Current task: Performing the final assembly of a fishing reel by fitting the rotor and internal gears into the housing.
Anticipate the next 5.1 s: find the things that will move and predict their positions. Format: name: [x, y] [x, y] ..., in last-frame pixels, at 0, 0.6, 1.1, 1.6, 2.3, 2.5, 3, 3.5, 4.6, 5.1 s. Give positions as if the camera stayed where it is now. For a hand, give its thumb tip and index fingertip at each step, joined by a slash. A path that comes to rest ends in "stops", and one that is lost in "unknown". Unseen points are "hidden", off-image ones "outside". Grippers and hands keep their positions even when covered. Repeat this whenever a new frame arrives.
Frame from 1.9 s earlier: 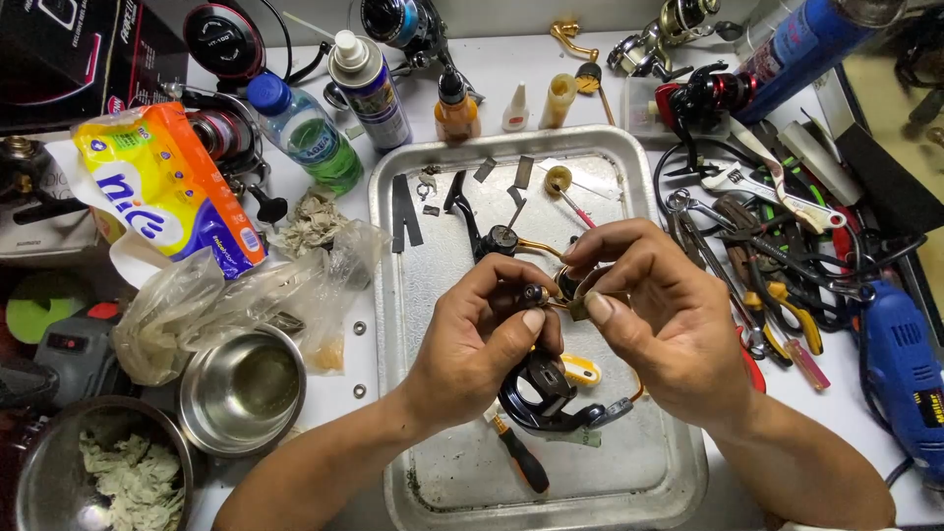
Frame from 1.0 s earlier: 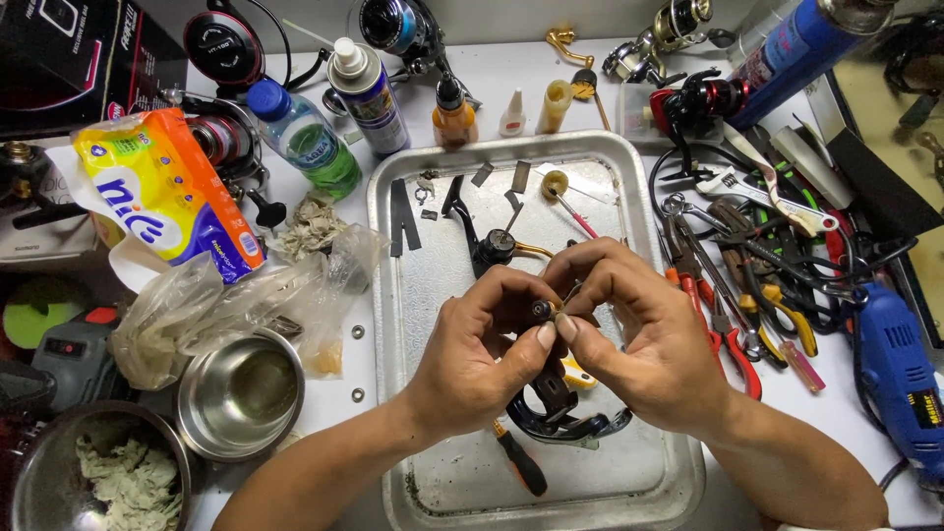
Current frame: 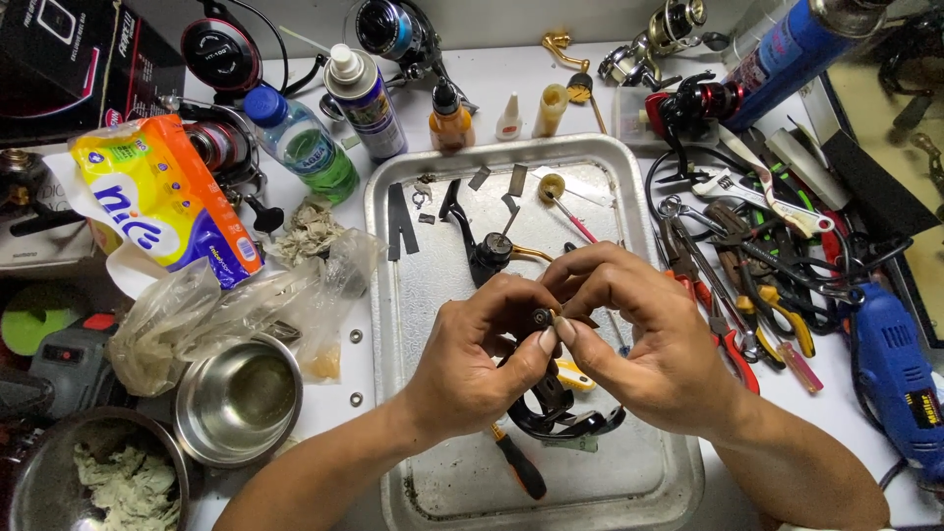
small strip of sandpaper: [558, 326] [559, 326] [562, 327] [561, 333] [560, 328] [576, 306] [559, 323] [555, 325] [571, 325] [575, 316]
right hand: [559, 326]/[570, 329] [562, 326]/[575, 329] [564, 324]/[576, 331] [560, 332]/[577, 338] [560, 326]/[572, 333] [582, 300]/[590, 304] [563, 321]/[579, 327] [557, 325]/[569, 321] [579, 319]/[591, 322] [584, 311]/[592, 315]

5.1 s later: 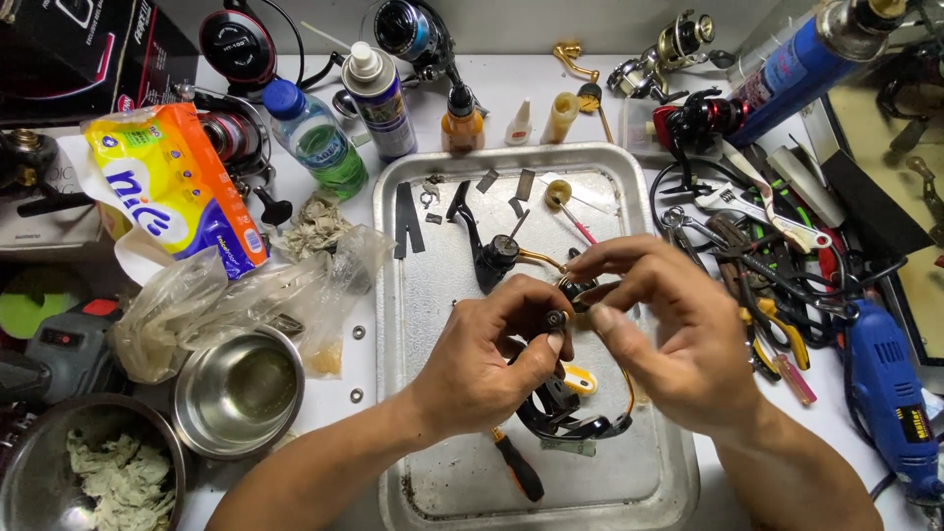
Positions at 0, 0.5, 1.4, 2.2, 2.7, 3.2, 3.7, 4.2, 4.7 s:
small strip of sandpaper: [587, 319] [570, 328] [569, 313] [570, 313] [573, 318] [569, 320] [616, 301] [570, 326] [595, 319]
left hand: [554, 342]/[569, 318] [562, 340]/[568, 317] [555, 333]/[563, 298] [559, 328]/[560, 298] [560, 331]/[568, 309] [565, 338]/[565, 306] [558, 336]/[569, 316] [568, 338]/[567, 316] [570, 345]/[572, 328]
right hand: [596, 314]/[604, 318] [571, 326]/[585, 330] [570, 313]/[585, 316] [580, 308]/[605, 321] [577, 310]/[603, 326] [572, 319]/[606, 331] [633, 290]/[649, 304] [573, 324]/[602, 337] [603, 308]/[634, 321]

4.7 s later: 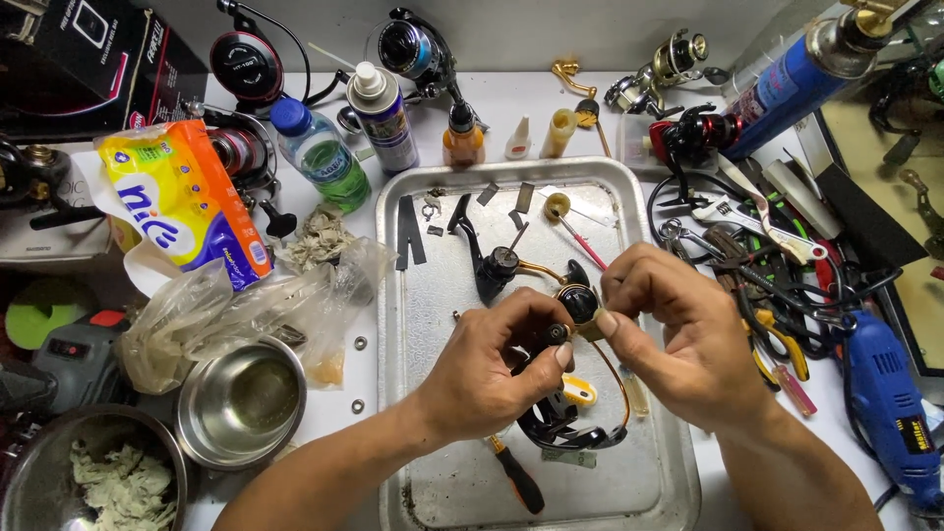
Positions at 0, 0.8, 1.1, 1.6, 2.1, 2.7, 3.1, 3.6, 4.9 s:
small strip of sandpaper: [592, 327] [573, 341] [574, 343] [582, 347] [571, 346] [576, 350] [573, 345] [573, 333] [566, 343]
right hand: [600, 316]/[630, 329] [573, 337]/[588, 350] [575, 340]/[589, 350] [582, 335]/[608, 351] [571, 346]/[590, 358] [576, 347]/[599, 360] [574, 344]/[593, 357] [580, 327]/[601, 340] [567, 337]/[595, 353]

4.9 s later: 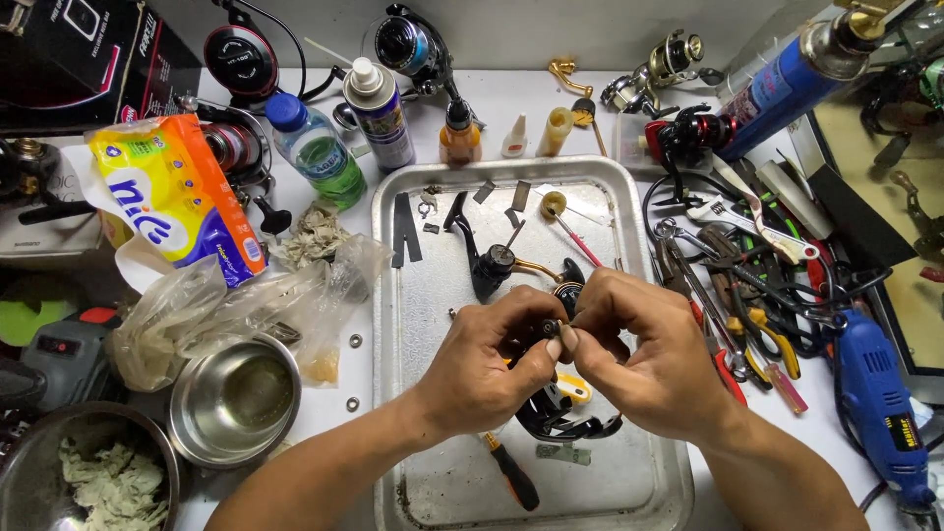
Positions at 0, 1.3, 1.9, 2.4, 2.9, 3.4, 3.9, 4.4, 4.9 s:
small strip of sandpaper: [563, 341] [627, 313] [564, 334] [641, 299] [561, 327] [558, 323] [561, 324] [582, 310] [567, 326]
left hand: [554, 345]/[563, 329] [555, 345]/[559, 333] [555, 340]/[554, 326] [543, 338]/[553, 316] [555, 335]/[546, 318] [553, 334]/[550, 310] [553, 335]/[552, 318] [556, 342]/[560, 326] [558, 340]/[553, 316]
right hand: [564, 335]/[591, 351] [647, 297]/[665, 313] [563, 329]/[589, 346] [665, 293]/[677, 305] [565, 320]/[581, 337] [557, 326]/[571, 336] [556, 323]/[571, 336] [598, 306]/[608, 318] [568, 318]/[590, 339]

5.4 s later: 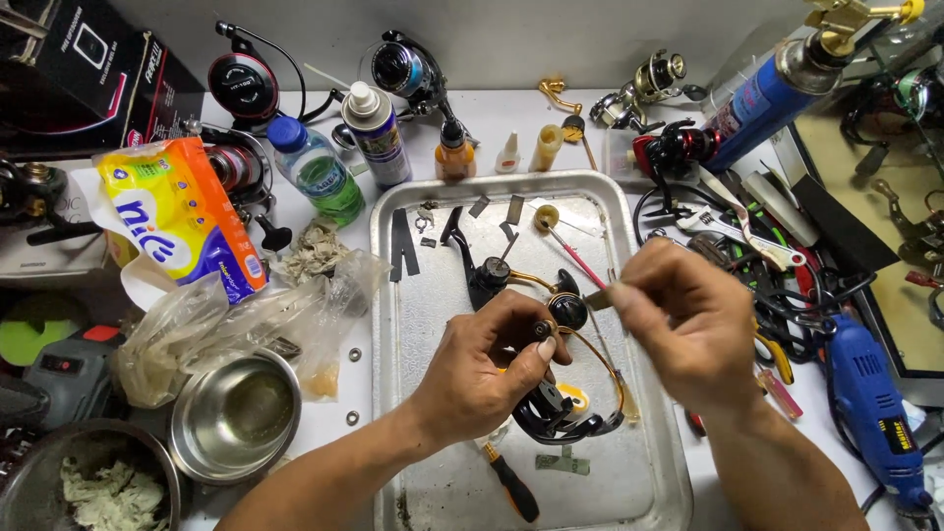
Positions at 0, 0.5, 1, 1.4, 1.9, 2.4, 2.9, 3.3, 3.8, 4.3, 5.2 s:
black reel rotor with gold bail wire: [546, 395] [545, 387] [544, 391] [546, 393] [544, 400] [548, 405] [542, 389] [537, 391] [545, 391] [540, 392] [538, 378]
small strip of sandpaper: [599, 299] [559, 327] [554, 331] [621, 278] [560, 338] [566, 342] [596, 310] [556, 325] [563, 332] [582, 323] [560, 332]
left hand: [550, 349]/[556, 333] [550, 345]/[547, 314] [551, 340]/[553, 323] [552, 346]/[551, 329] [560, 354]/[549, 328] [559, 357]/[559, 342] [557, 346]/[544, 327] [556, 340]/[547, 327] [560, 347]/[550, 328] [564, 360]/[570, 338] [543, 334]/[545, 320]
right hand: [615, 297]/[627, 310] [558, 324]/[580, 341] [555, 325]/[575, 341] [639, 268]/[653, 274] [559, 340]/[578, 349] [565, 337]/[575, 351] [603, 304]/[605, 306] [556, 327]/[558, 328] [565, 334]/[565, 329] [583, 308]/[589, 306] [563, 323]/[555, 310]

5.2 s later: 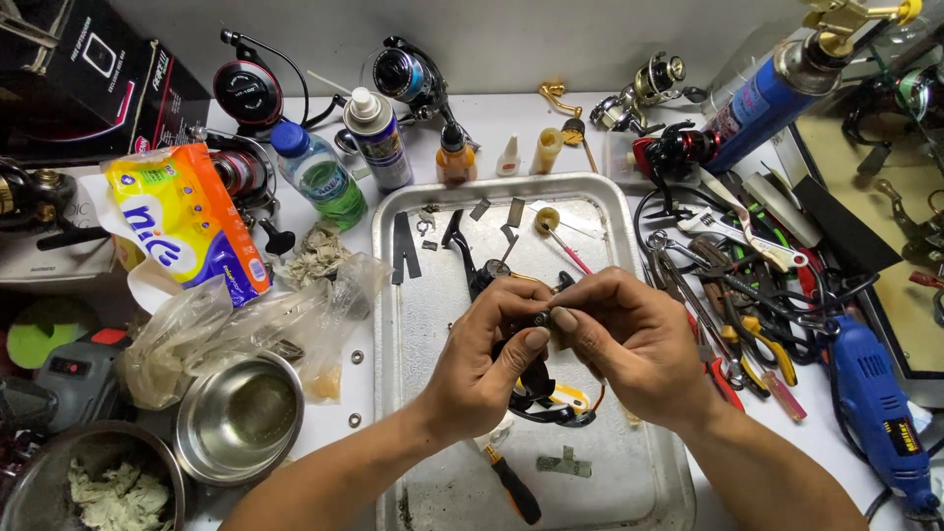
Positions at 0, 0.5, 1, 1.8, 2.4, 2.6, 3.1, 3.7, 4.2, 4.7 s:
small strip of sandpaper: [559, 330] [553, 324] [546, 318] [546, 309] [558, 304] [562, 302] [550, 320] [548, 316] [557, 312] [558, 303]
left hand: [542, 333]/[544, 319] [534, 329]/[542, 316] [532, 325]/[539, 313] [533, 326]/[532, 313] [540, 337]/[539, 317] [532, 320]/[536, 311] [529, 318]/[540, 311] [535, 328]/[537, 320] [535, 327]/[538, 315] [547, 342]/[548, 328]
right hand: [562, 322]/[554, 309] [555, 317]/[551, 309] [550, 319]/[552, 309] [549, 307]/[550, 296] [550, 304]/[551, 294] [566, 293]/[576, 284] [560, 311]/[561, 297] [551, 317]/[560, 304] [563, 312]/[578, 299] [564, 304]/[577, 294]

